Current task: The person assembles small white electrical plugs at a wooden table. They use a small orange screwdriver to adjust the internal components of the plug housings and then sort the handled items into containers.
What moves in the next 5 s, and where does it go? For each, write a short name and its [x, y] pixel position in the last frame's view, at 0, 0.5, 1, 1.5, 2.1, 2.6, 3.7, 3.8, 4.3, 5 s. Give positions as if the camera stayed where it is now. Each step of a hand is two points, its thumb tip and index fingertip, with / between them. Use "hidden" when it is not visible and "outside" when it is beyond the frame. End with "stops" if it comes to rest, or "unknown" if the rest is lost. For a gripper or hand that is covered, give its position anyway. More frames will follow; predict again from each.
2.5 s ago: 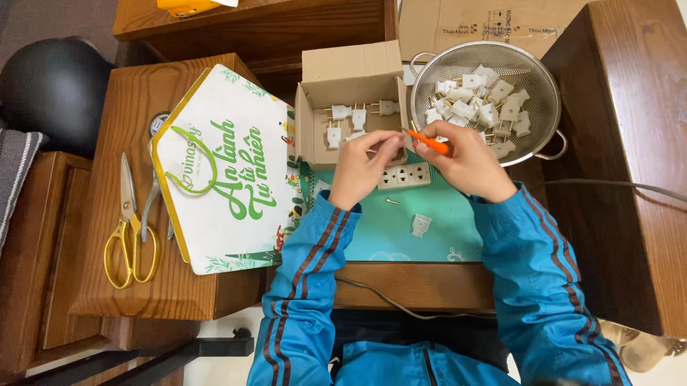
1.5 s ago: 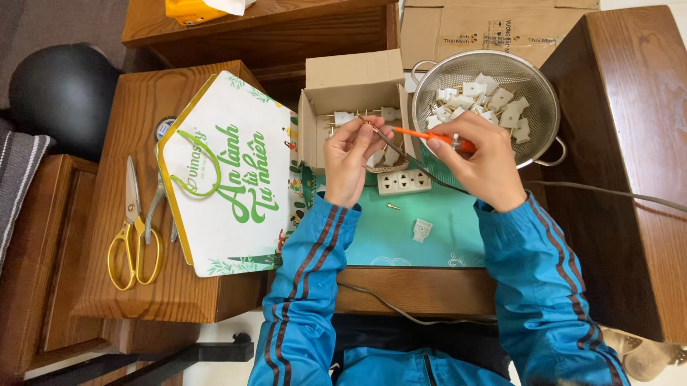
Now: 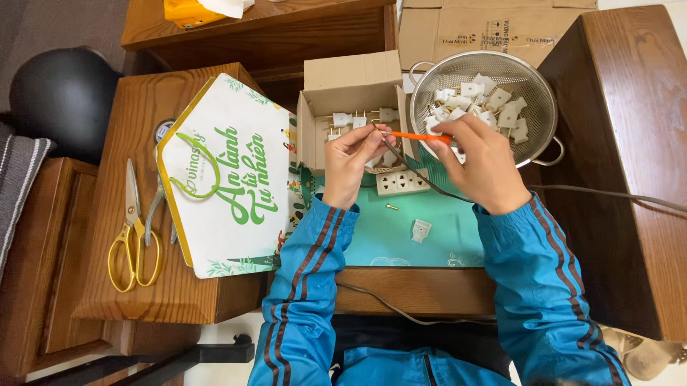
orange screwdriver: [425, 137] [423, 138] [422, 141] [410, 141] [418, 172] [399, 206] [428, 140] stops
dark electrical cord: [438, 189] [437, 186] [433, 182] [401, 156] [414, 162] [394, 198] [452, 222] stops
brass plug pin: [378, 128] [377, 127] [371, 124] [367, 123] [331, 112] [344, 113] [373, 131] stops
left hand: [380, 133]/[384, 123] [380, 134]/[380, 125] [371, 130]/[375, 121] [372, 130]/[375, 119] [337, 120]/[343, 109] [351, 122]/[358, 113] [377, 138]/[384, 131] stops
right hand: [433, 138]/[432, 130] [432, 140]/[429, 136] [422, 145]/[421, 136] [405, 157]/[409, 144] [430, 179]/[426, 174] [406, 209]/[410, 205] [434, 145]/[433, 135] stops

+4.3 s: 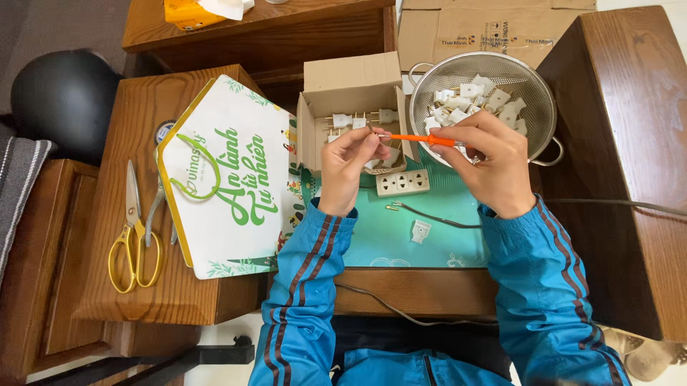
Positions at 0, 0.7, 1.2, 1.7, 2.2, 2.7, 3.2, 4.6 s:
orange screwdriver: [427, 138] [425, 142] [426, 145] [434, 147] [435, 137] [430, 139] [430, 142] [458, 124]
left hand: [377, 137]/[382, 129] [377, 137]/[381, 129] [381, 141]/[383, 130] [383, 141]/[383, 130] [378, 137]/[381, 128] [376, 137]/[379, 128] [374, 137]/[376, 127] [382, 217]/[380, 209]
right hand: [436, 142]/[434, 133] [434, 142]/[433, 135] [437, 145]/[434, 142] [438, 155]/[442, 143] [445, 138]/[451, 131] [441, 141]/[447, 134] [439, 141]/[437, 135] [473, 123]/[473, 112]

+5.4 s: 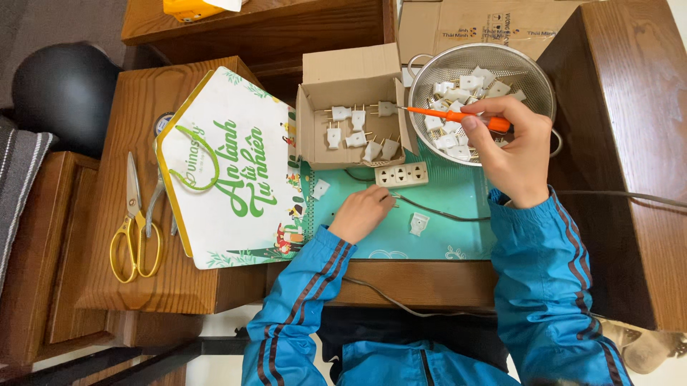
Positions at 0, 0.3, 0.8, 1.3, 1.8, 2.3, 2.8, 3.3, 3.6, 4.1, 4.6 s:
orange screwdriver: [452, 116] [453, 115] [456, 113] [450, 119] [431, 135] [427, 135] [425, 135] [421, 140] [420, 142] [450, 110] [442, 137]
brass plug pin: [393, 203] [392, 203] [381, 173] [362, 125] [354, 124] [359, 125] [359, 126] [356, 124] [355, 127] [353, 112] [399, 142]
left hand: [389, 204]/[384, 207] [390, 204]/[386, 206] [382, 161]/[393, 151] [363, 132]/[366, 115] [363, 133]/[360, 115] [365, 133]/[364, 116] [364, 133]/[365, 117] [364, 134]/[362, 118] [365, 134]/[362, 122] [356, 127]/[353, 116] [407, 156]/[402, 136]
right hand: [469, 115]/[467, 104] [469, 114]/[467, 103] [473, 111]/[472, 102] [465, 118]/[465, 108] [436, 137]/[437, 127] [433, 135]/[432, 127] [430, 137]/[429, 128] [422, 143]/[423, 133] [421, 143]/[421, 134] [455, 116]/[451, 106] [410, 158]/[414, 140]

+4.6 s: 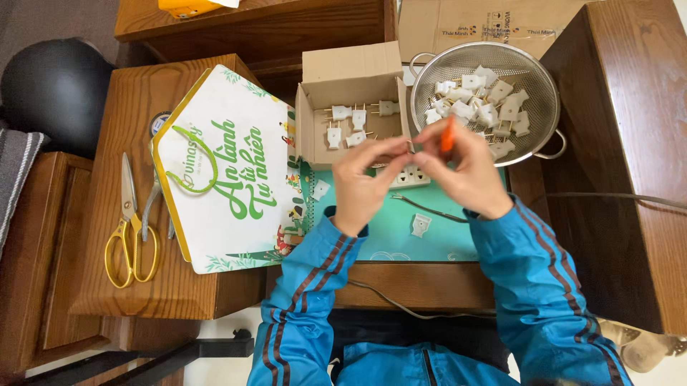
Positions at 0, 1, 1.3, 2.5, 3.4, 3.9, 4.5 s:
orange screwdriver: [448, 137] [502, 89] [500, 87] [422, 139] [418, 131] [415, 137] [401, 144]
brass plug pin: [411, 146] hidden hidden hidden hidden [395, 146] [357, 134]
white plug housing half: [421, 224] [420, 231] [423, 231] [407, 152] [405, 154] [407, 159] [334, 110]
left hand: [412, 157]/[407, 137] [417, 227]/[423, 216] [419, 233]/[424, 224] [410, 154]/[405, 136] [403, 144]/[404, 133] [406, 152]/[406, 136] [321, 113]/[318, 99]
right hand: [414, 159]/[419, 140] [475, 102]/[483, 93] [475, 101]/[480, 102] [409, 140]/[414, 136] [400, 147]/[403, 135] [409, 150]/[409, 143] [399, 153]/[389, 150]

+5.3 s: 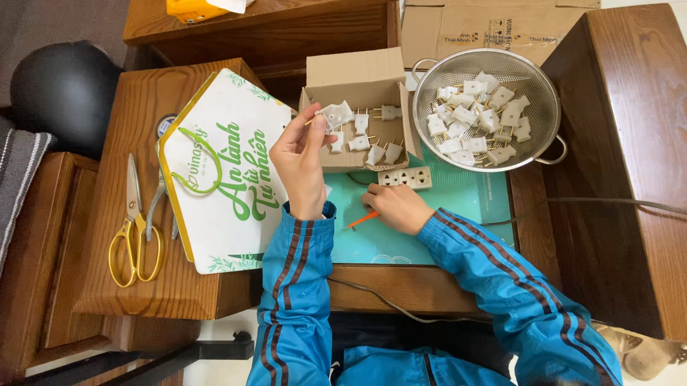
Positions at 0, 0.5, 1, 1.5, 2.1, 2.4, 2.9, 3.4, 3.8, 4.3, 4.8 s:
orange screwdriver: [364, 219] [367, 220] [414, 167] [417, 160] [402, 171] [398, 173] [405, 156] [406, 148] [422, 142] [416, 140] [417, 129]
brass plug pin: [368, 206] [370, 209] [390, 171] [390, 153] [390, 155] hidden hidden hidden hidden hidden hidden
brass plug pin: [310, 122] [312, 123] hidden hidden hidden hidden hidden hidden hidden [391, 148] [392, 137]
white plug housing half: [336, 115] [338, 116] [358, 120] [396, 143] [396, 146] [396, 146] [398, 142] [396, 141] [404, 155] stops
left hand: [321, 119]/[315, 106] [325, 118]/[321, 107] [345, 121]/[342, 108] [394, 139]/[392, 130] [391, 141]/[391, 133] [394, 142]/[395, 135] [397, 138]/[395, 128] [393, 138]/[393, 127] [402, 149]/[396, 133] [400, 154]/[397, 145] [402, 142]/[380, 133]
right hand: [373, 210]/[372, 208] [380, 219]/[373, 213] [395, 172]/[390, 164] [398, 151]/[398, 147] [404, 151]/[404, 150] [399, 155]/[398, 153] [399, 153]/[402, 145] [396, 150]/[401, 140] [407, 145]/[406, 137] [403, 153]/[398, 148] [404, 145]/[401, 138]

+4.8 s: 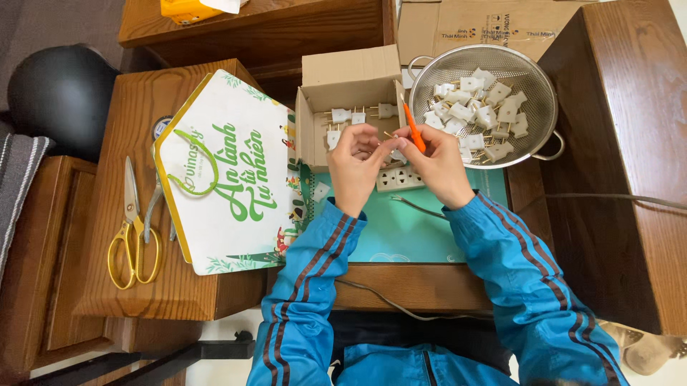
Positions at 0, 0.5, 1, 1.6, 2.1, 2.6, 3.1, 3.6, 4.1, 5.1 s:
brass plug pin: [389, 135] [390, 133] [394, 130] [397, 128] [400, 127] [397, 128] [397, 128] [397, 129] [400, 133] hidden
left hand: [398, 140]/[376, 131] [390, 136]/[387, 130] [394, 138]/[389, 130] [386, 133]/[386, 124] [392, 139]/[387, 126] [390, 137]/[385, 125] [386, 136]/[388, 125] [398, 142]/[397, 129] [397, 146]/[387, 114] [394, 138]/[389, 127]

